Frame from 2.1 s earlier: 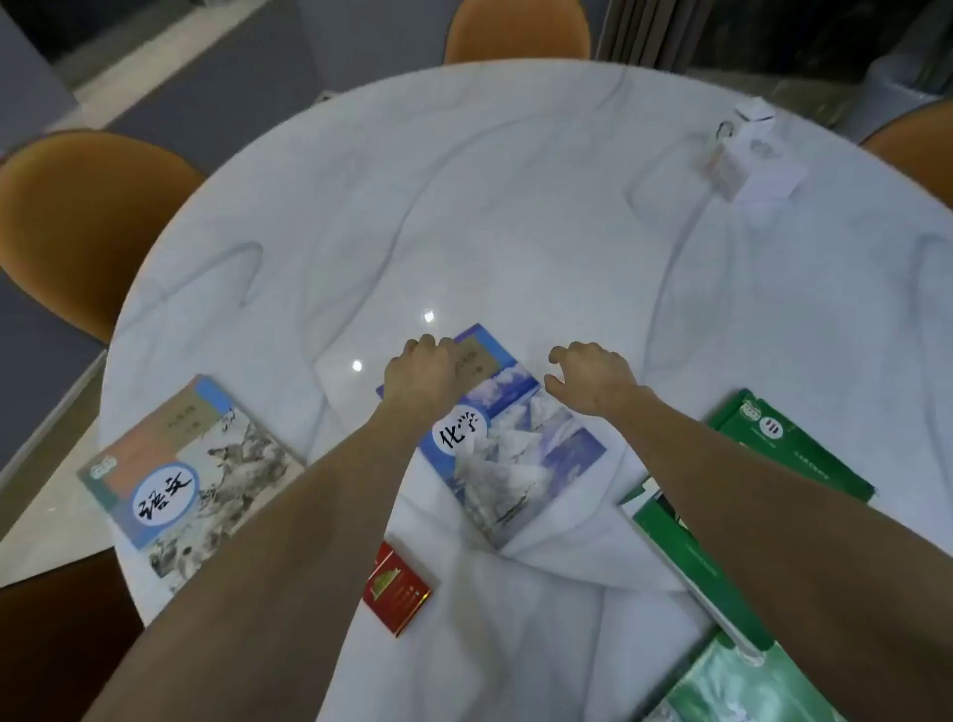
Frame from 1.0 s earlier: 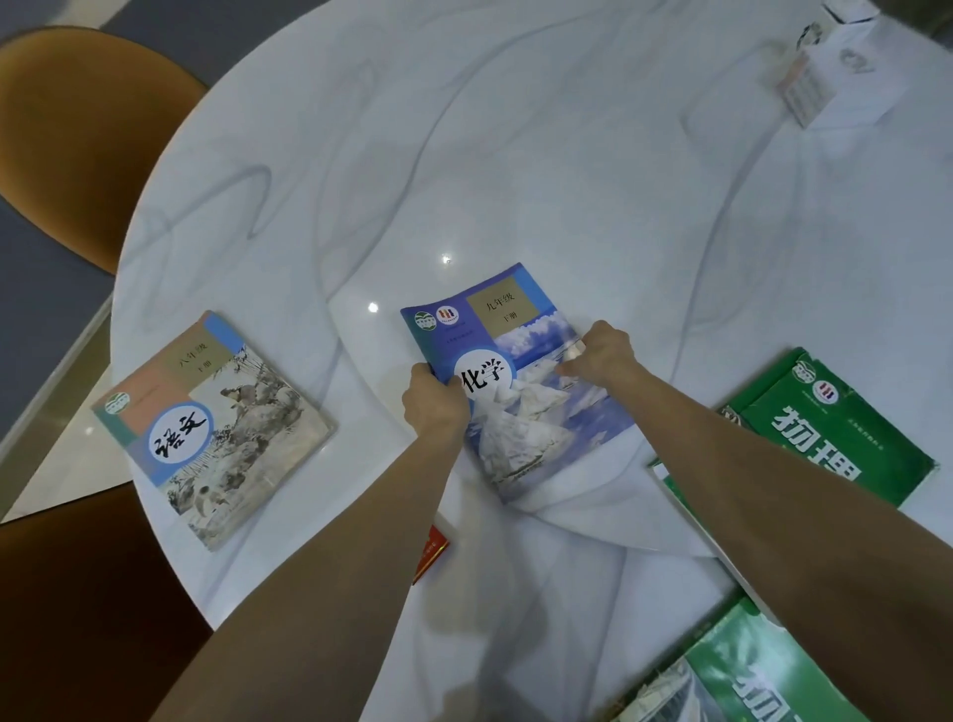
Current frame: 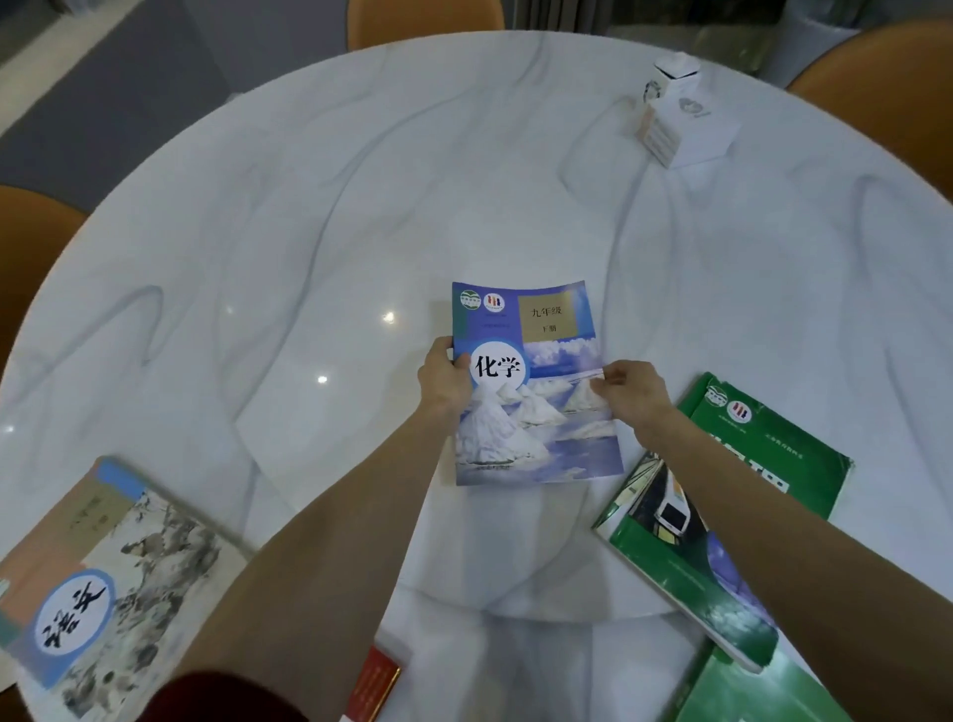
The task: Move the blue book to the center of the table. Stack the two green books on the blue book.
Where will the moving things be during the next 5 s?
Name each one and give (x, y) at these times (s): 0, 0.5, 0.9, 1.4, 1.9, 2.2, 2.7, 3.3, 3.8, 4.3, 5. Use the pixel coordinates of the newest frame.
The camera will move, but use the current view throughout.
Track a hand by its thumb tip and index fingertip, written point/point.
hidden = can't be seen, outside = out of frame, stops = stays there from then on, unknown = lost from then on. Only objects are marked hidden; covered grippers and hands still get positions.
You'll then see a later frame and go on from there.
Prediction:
worn dark green physics textbook: (722, 514) (722, 514) (722, 514) (722, 514) (750, 517) (750, 517) (761, 525) (640, 395) (548, 369) (533, 383) (528, 382)
left hand: (460, 356)/(459, 346) (460, 371)/(459, 367) (500, 369)/(494, 356) (600, 406)/(593, 388) (668, 466)/(655, 443) (676, 469)/(655, 440) (679, 471)/(665, 472) (556, 371)/(548, 370) (477, 362)/(470, 360) (466, 379)/(461, 380) (457, 385)/(457, 390)
right hand: (595, 381)/(594, 380) (595, 382)/(597, 386) (619, 378)/(624, 376) (739, 447)/(741, 433) (801, 528)/(823, 518) (785, 538)/(815, 531) (836, 551)/(848, 519) (721, 390)/(723, 358) (605, 352)/(609, 330) (590, 370)/(592, 370) (580, 368)/(588, 375)

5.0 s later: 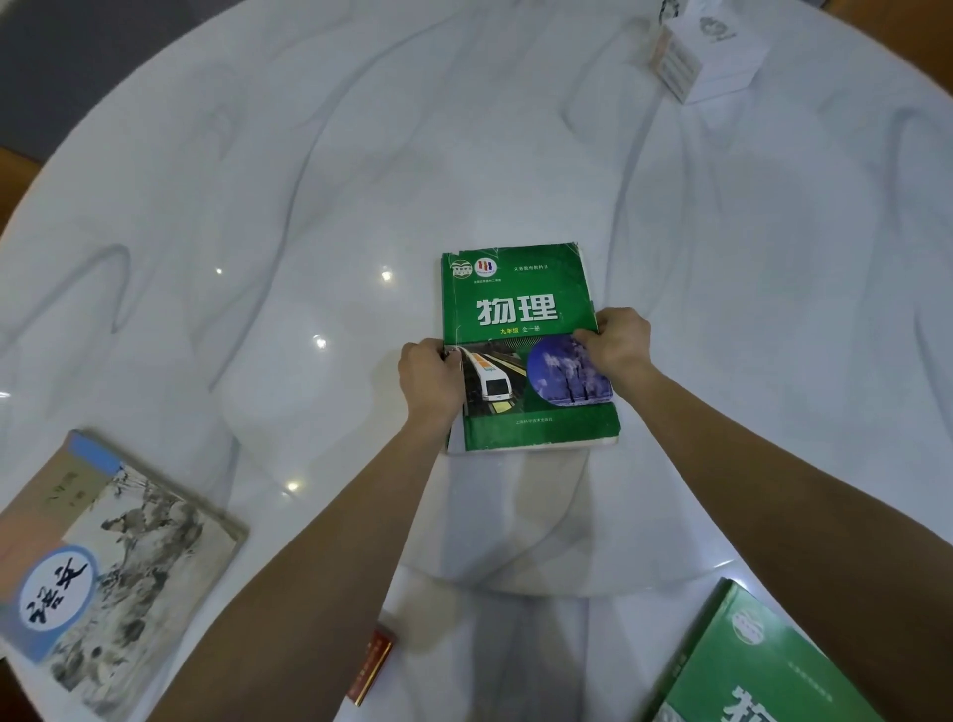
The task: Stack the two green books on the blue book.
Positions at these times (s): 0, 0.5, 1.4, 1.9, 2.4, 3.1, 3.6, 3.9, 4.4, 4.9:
worn dark green physics textbook: (526, 345) (525, 344) (504, 327) stops
lighter green physics textbook: (759, 682) (759, 682) (759, 682) outside outside (765, 711) (685, 508) (615, 409) (538, 329) (523, 336)
left hand: (448, 350)/(449, 355) (444, 343)/(439, 348) (657, 520)/(650, 495) (705, 688)/(687, 648) (690, 693)/(678, 666) (709, 664)/(699, 633) (601, 481)/(597, 458) (526, 390)/(519, 370) (455, 307)/(448, 298) (445, 317)/(449, 315)
right hand: (581, 330)/(590, 338) (600, 333)/(605, 344) (800, 557)/(794, 534) outside outside outside (810, 533)/(825, 578) (717, 405)/(720, 433) (608, 311)/(607, 328) (593, 317)/(592, 338)

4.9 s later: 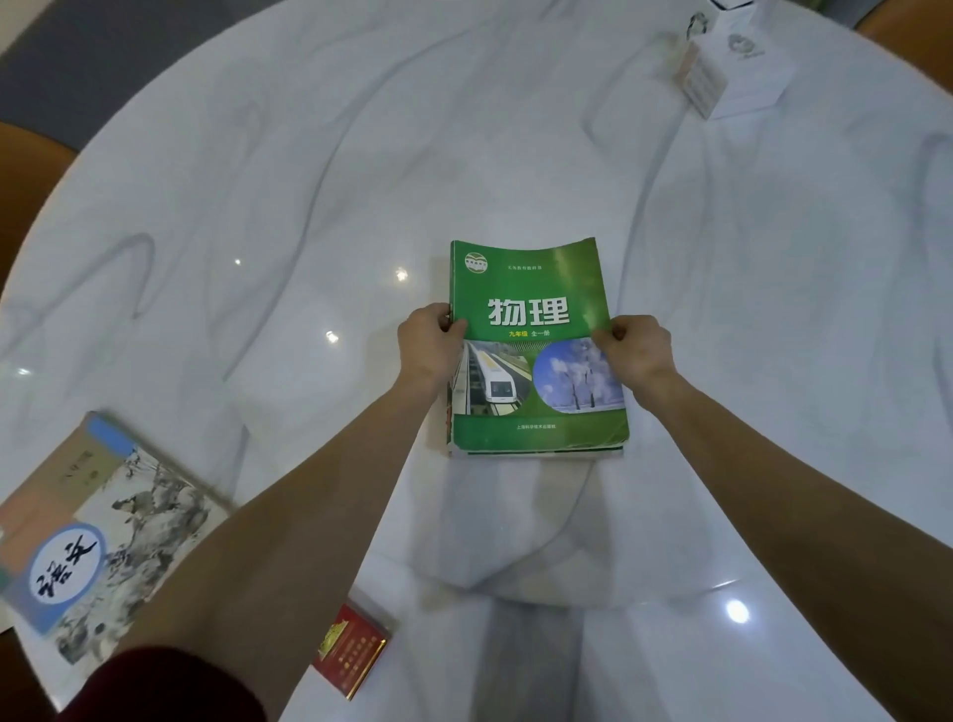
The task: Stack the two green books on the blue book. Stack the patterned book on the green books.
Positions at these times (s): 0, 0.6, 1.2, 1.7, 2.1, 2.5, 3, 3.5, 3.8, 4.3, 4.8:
patterned Chinese textbook: (101, 546) (101, 546) (101, 546) (101, 546) (101, 546) (101, 546) (101, 546) (105, 549) (118, 541) (99, 563) (182, 456)
left hand: (456, 322)/(460, 320) (467, 341)/(465, 342) (462, 337)/(456, 335) (456, 339)/(451, 340) (406, 371)/(401, 365) (284, 448)/(282, 431) (88, 590)/(85, 561) (56, 617)/(21, 615) (34, 612)/(46, 611) (1, 630)/(3, 606) (65, 500)/(73, 466)
right hand: (604, 329)/(602, 350) (611, 344)/(610, 360) (609, 347)/(611, 362) (610, 345)/(618, 346) (552, 352)/(560, 349) (380, 400)/(394, 380) (172, 492)/(186, 465) (159, 514)/(181, 479) (166, 509)/(200, 490) (157, 521)/(169, 524) (266, 429)/(277, 426)

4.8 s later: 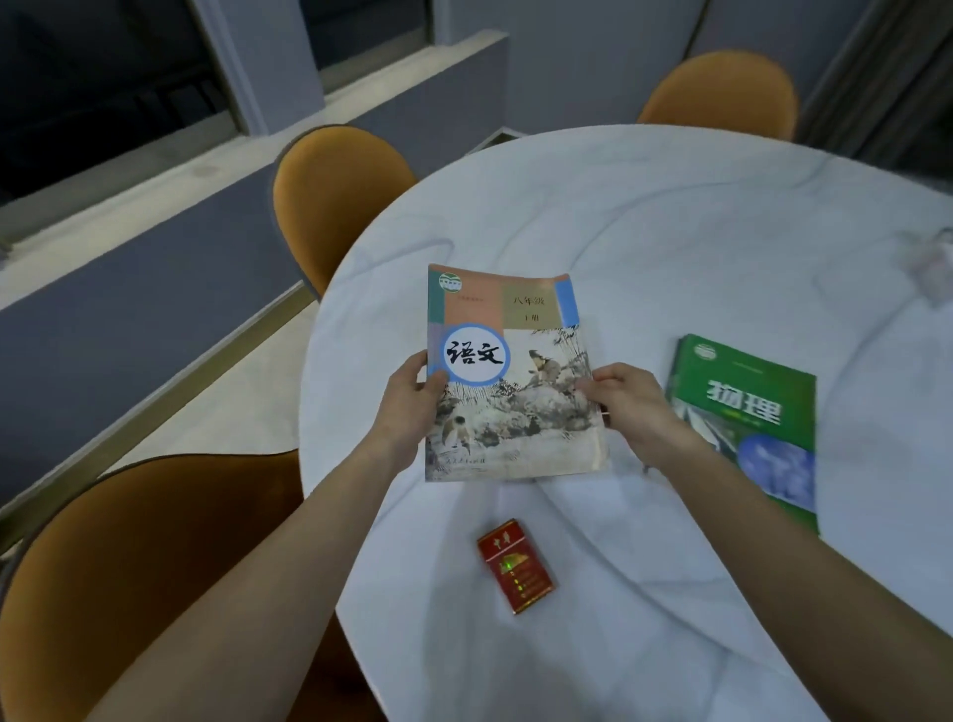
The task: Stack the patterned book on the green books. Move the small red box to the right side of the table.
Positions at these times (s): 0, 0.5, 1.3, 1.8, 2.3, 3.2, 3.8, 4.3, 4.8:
patterned Chinese textbook: (509, 375) (703, 391) (747, 424) stops
small red box: (515, 566) (515, 566) (515, 566) (515, 566) (515, 566) (515, 566) (515, 566) (516, 564) (590, 580)
left hand: (445, 368)/(444, 353) (628, 366)/(630, 350) (695, 394)/(687, 387) (678, 408)/(671, 403) (678, 410)/(669, 398) (657, 432)/(649, 412) (523, 584)/(492, 530) (536, 613)/(500, 541) (602, 646)/(571, 548)
right hand: (578, 380)/(584, 381) (788, 420)/(805, 430) (821, 449)/(821, 456) (817, 463)/(809, 478) (818, 470)/(832, 491) (776, 492)/(778, 485) (561, 562)/(560, 541) (529, 565)/(530, 556) (606, 582)/(607, 560)

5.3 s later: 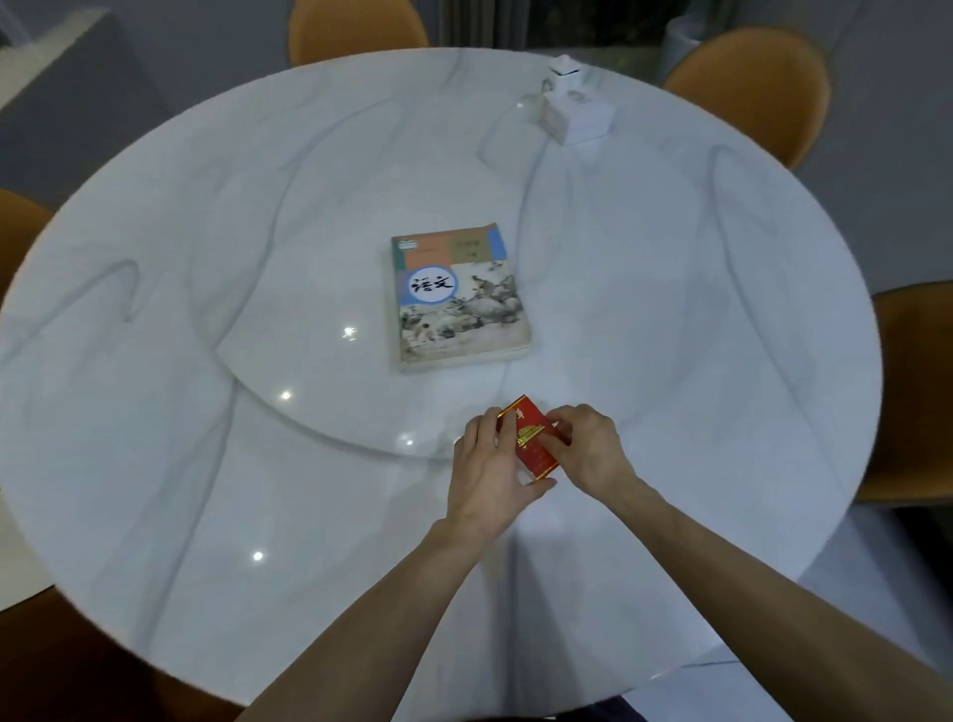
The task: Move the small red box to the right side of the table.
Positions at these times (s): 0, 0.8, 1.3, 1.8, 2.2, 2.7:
small red box: (530, 436) (771, 410) (819, 403) (820, 403) (822, 403) (844, 392)
left hand: (559, 475)/(514, 405) (795, 451)/(753, 382) (838, 443)/(792, 381) (831, 440)/(799, 380) (830, 443)/(803, 377) (742, 372)/(730, 380)
right hand: (547, 429)/(550, 414) (787, 410)/(782, 400) (825, 401)/(820, 395) (825, 406)/(822, 400) (827, 406)/(826, 400) (800, 388)/(792, 391)

